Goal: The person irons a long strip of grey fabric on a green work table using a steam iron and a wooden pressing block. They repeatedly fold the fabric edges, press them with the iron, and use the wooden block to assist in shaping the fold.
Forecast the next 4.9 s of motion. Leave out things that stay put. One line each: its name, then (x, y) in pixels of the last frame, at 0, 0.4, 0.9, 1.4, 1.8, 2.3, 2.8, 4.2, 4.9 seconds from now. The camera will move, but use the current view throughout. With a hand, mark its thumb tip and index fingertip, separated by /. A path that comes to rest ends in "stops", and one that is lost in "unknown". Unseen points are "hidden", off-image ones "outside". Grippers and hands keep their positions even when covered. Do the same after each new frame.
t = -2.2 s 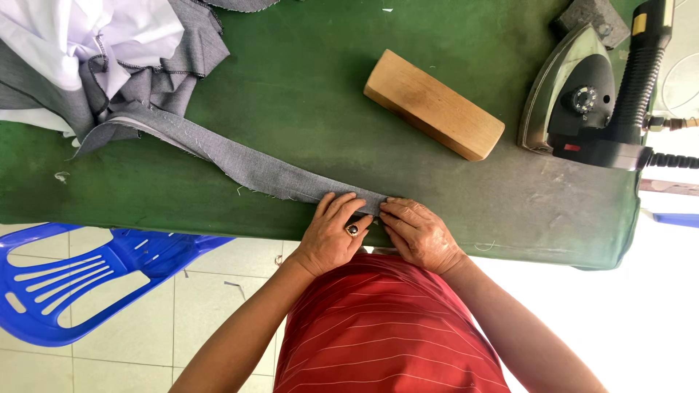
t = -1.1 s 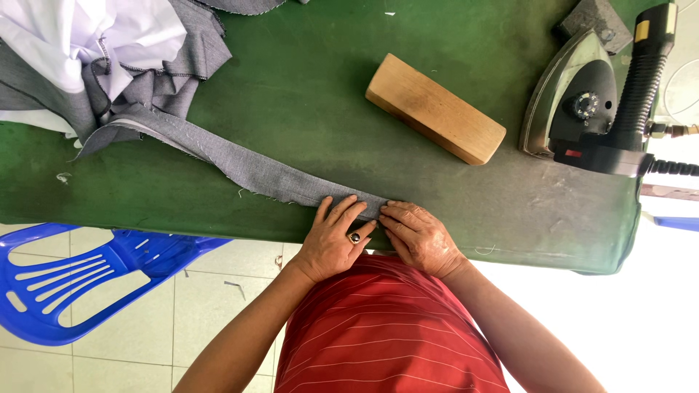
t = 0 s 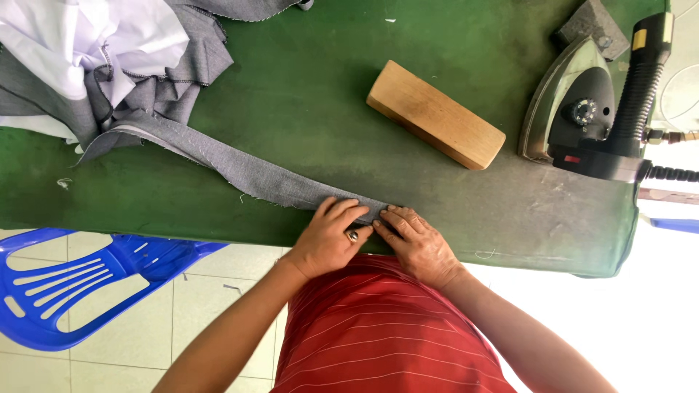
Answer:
left hand: (370, 234)/(371, 229) (345, 213)/(348, 210) (341, 208)/(346, 202) (340, 203)/(342, 199) (344, 223)/(362, 212) (370, 243)/(372, 219) (376, 249)/(373, 219) (374, 253)/(380, 217) (374, 255)/(375, 219)
right hand: (389, 236)/(376, 226) (392, 237)/(375, 225) (391, 238)/(375, 225) (386, 239)/(372, 225) (386, 237)/(372, 226) (394, 243)/(380, 228) (396, 244)/(392, 231) (386, 244)/(380, 222) (389, 244)/(383, 221)

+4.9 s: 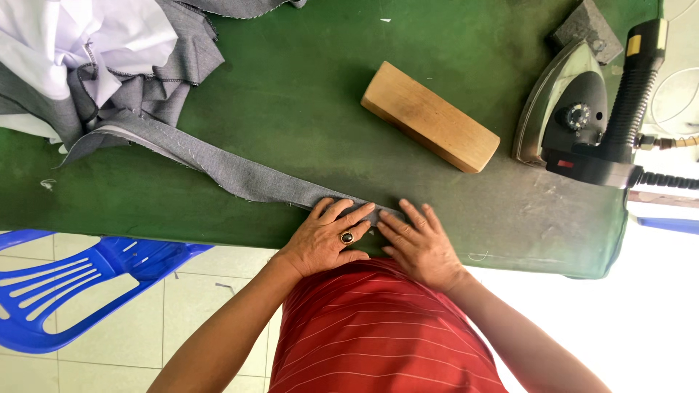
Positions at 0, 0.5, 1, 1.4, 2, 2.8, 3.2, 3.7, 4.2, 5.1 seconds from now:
steam iron: (579, 122) (575, 123) (454, 242) (436, 235) (419, 220) (408, 215) (408, 215) (407, 219) (417, 223) (417, 223)
long grey fabric strip: (247, 179) (247, 181) (243, 181) (238, 177) (239, 179) (239, 176) (237, 177) stops
left hand: (369, 258)/(370, 222) (368, 258)/(366, 225) (367, 264)/(365, 225) (366, 264)/(364, 197) (313, 211)/(311, 197) (299, 193)/(300, 207) (298, 194)/(298, 205) (259, 203)/(255, 193) (255, 192)/(264, 167) (180, 148)/(209, 136)
right hand: (384, 247)/(379, 224) (625, 49)/(609, 80) (434, 275)/(466, 253) (408, 264)/(434, 246) (389, 247)/(411, 226) (373, 238)/(398, 212) (372, 239)/(396, 212) (350, 242)/(373, 192) (291, 217)/(286, 209) (285, 202)/(290, 188)

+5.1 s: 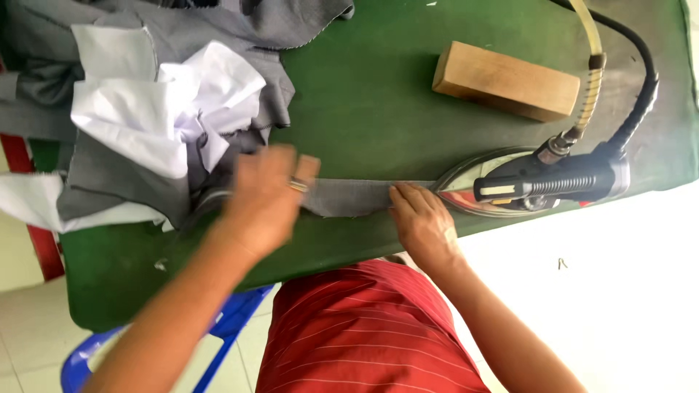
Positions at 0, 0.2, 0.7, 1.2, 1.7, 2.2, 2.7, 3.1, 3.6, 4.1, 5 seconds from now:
long grey fabric strip: (333, 198) (319, 190) (315, 190) (312, 190) (313, 191) (309, 192) (306, 193) (304, 193) (302, 192) stops
left hand: (291, 186)/(314, 166) (367, 205)/(369, 192) (359, 192)/(359, 191) (355, 198)/(364, 191) (349, 203)/(362, 193) (351, 207)/(363, 199) (356, 200)/(357, 201) (356, 201)/(357, 201) (348, 202)/(355, 196) (333, 200)/(336, 193) (327, 193)/(327, 197)
right hand: (391, 206)/(392, 191) (394, 203)/(391, 198) (398, 200)/(393, 201) (397, 214)/(386, 202) (391, 220)/(389, 203) (392, 224)/(397, 210) (402, 207)/(399, 206) (399, 209)/(397, 206) (358, 231)/(368, 188) (356, 236)/(366, 187) (356, 237)/(351, 198)

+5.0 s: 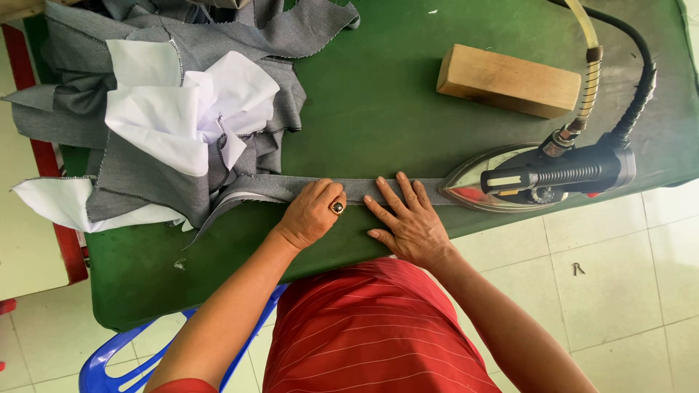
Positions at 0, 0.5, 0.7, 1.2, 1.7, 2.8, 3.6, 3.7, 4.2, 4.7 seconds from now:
steam iron: (534, 176) (534, 176) (534, 176) (534, 176) (534, 176) (534, 176) (492, 179) (480, 179) (423, 184) (391, 197)
long grey fabric strip: (312, 190) (313, 190) (311, 190) (313, 190) (311, 190) (319, 192) (318, 192) (315, 194) (290, 190) (305, 199)
left hand: (340, 193)/(340, 196) (346, 205)/(354, 200) (349, 196)/(353, 198) (349, 197)/(356, 198) (345, 201)/(351, 200) (372, 208)/(366, 196) (370, 198)/(364, 197) (366, 198)/(361, 197) (335, 201)/(333, 197) (413, 246)/(407, 240)
right hand: (369, 235)/(363, 197) (368, 235)/(362, 197) (368, 231)/(363, 196) (378, 206)/(377, 202) (378, 206)/(372, 199) (457, 220)/(446, 203) (469, 206)/(478, 173) (456, 210)/(463, 174) (399, 216)/(408, 181) (366, 234)/(380, 190)

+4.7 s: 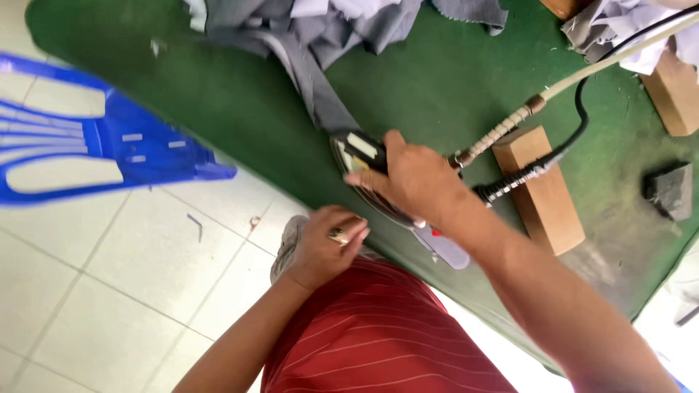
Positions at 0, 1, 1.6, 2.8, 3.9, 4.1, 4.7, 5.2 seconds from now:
steam iron: (388, 180) (415, 219) (415, 218) (453, 244) (442, 233) (437, 229) (424, 215) (411, 202)
long grey fabric strip: (328, 107) (339, 132) (343, 136) (341, 127) (330, 120) (328, 118) (325, 114) (327, 110)
left hand: (363, 234)/(364, 225) (433, 267)/(431, 255) (433, 272)/(436, 259) (362, 208)/(359, 204) (352, 143)/(346, 142) (352, 145)/(348, 144) (347, 146)/(339, 148) (340, 139)/(334, 144)
right hand: (346, 184)/(388, 165) (369, 211)/(398, 190) (380, 213)/(402, 191) (437, 233)/(453, 209) (417, 219)/(444, 220) (413, 216)/(441, 216) (393, 199)/(423, 199) (384, 184)/(420, 187)

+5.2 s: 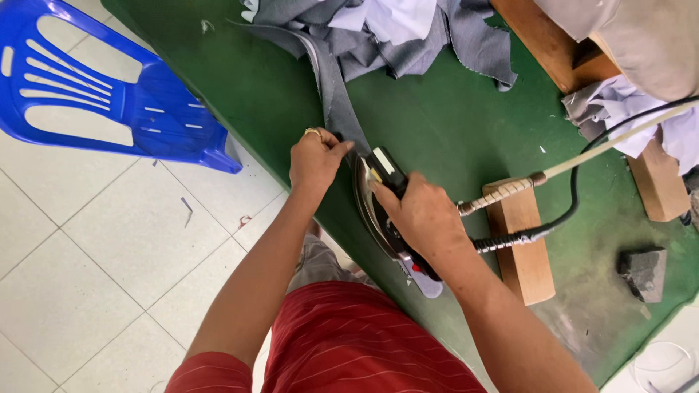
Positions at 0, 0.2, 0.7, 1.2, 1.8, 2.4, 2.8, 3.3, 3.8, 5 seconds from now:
steam iron: (395, 213) (391, 204) (403, 226) (407, 237) (407, 226) (417, 208) (413, 205) (442, 269) (467, 316) (481, 348)
wooden pressing block: (518, 240) (518, 240) (518, 240) (518, 240) (518, 240) (518, 240) (518, 240) (521, 239) (440, 209) (397, 211)
left hand: (345, 143)/(338, 147) (335, 148)/(327, 148) (329, 160)/(328, 156) (329, 165)/(331, 160) (316, 57)/(314, 59) (321, 81)/(300, 77) (382, 99)/(387, 87) (496, 267)/(562, 256) (433, 242)/(495, 228) (391, 245)/(436, 242)
right hand: (374, 185)/(407, 200) (356, 181)/(400, 170) (373, 198)/(407, 202) (382, 206)/(414, 213) (382, 211)/(411, 216) (381, 210)/(409, 214) (374, 201)/(402, 207) (400, 267)/(429, 271) (430, 319)/(456, 324) (450, 358)/(473, 365)

